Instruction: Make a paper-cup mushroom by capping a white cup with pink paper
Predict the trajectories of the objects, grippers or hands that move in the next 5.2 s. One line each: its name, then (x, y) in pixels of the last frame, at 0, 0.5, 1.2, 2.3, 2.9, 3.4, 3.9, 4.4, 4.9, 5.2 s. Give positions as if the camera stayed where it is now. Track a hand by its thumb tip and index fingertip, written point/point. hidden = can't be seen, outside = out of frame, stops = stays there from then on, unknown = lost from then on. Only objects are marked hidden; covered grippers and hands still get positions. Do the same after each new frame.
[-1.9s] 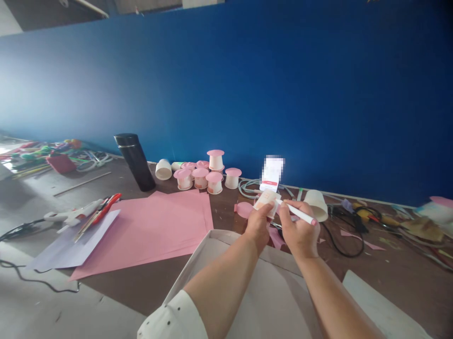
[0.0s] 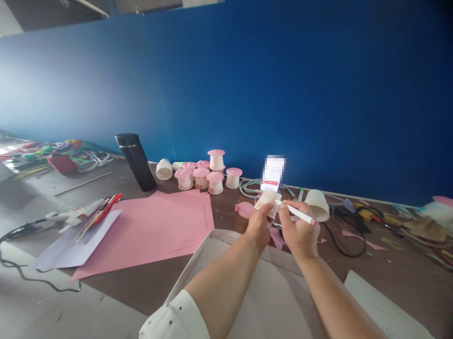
white paper cup: (268, 202) (268, 203) (269, 203) (268, 202) (267, 203) (280, 207) (278, 207) (275, 205) stops
white marker with pink end: (297, 213) (296, 213) (296, 213) (294, 212) (305, 211) (306, 213) (302, 211) (311, 212) stops
left hand: (274, 202)/(272, 197) (274, 202)/(272, 197) (274, 203)/(272, 198) (273, 203)/(272, 199) (268, 200)/(266, 196) (277, 204)/(280, 201) (285, 207)/(285, 201) (280, 205)/(278, 197) stops
right hand: (283, 205)/(284, 204) (282, 205)/(284, 205) (282, 205)/(284, 205) (281, 205)/(282, 205) (292, 201)/(294, 195) (290, 199)/(289, 199) (290, 200)/(288, 198) (297, 200)/(299, 195) (291, 202)/(294, 201) (291, 203)/(293, 201)

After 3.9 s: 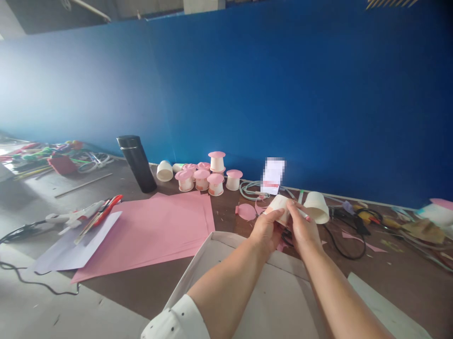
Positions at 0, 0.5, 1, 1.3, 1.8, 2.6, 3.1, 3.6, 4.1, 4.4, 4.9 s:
right hand: (290, 202)/(288, 200) (298, 202)/(299, 197) (291, 204)/(295, 203) stops

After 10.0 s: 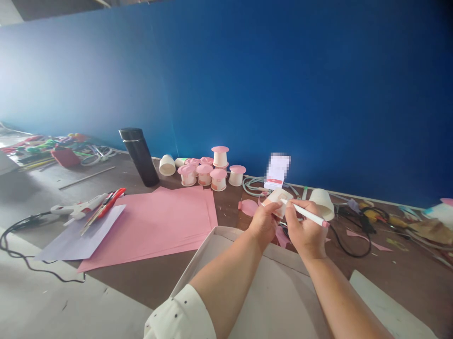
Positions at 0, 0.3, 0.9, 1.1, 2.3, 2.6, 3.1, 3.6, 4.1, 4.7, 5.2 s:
white paper cup: (278, 202) (279, 202) (278, 203) (278, 203) (273, 200) (268, 198) (269, 197) (272, 199) (274, 200) stops
left hand: (284, 202)/(283, 197) (284, 203)/(283, 199) (284, 202)/(283, 197) (283, 202)/(282, 196) (276, 200)/(273, 191) (272, 198)/(269, 191) (272, 198)/(269, 189) (275, 199)/(273, 192) (279, 200)/(278, 191) stops

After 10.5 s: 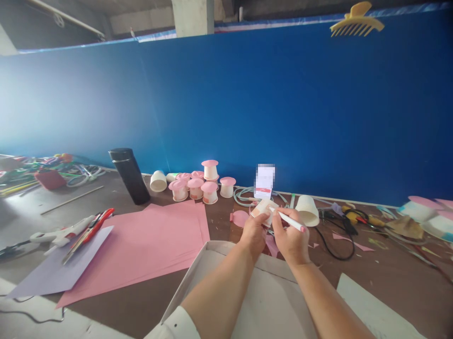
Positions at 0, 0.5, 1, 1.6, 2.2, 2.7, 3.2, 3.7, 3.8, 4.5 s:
left hand: (271, 212)/(271, 205) (270, 212)/(269, 205) (269, 212)/(268, 204) (269, 212)/(267, 204) (268, 212)/(264, 203) (267, 212)/(265, 204) (265, 211)/(262, 202) (268, 212)/(265, 203) stops

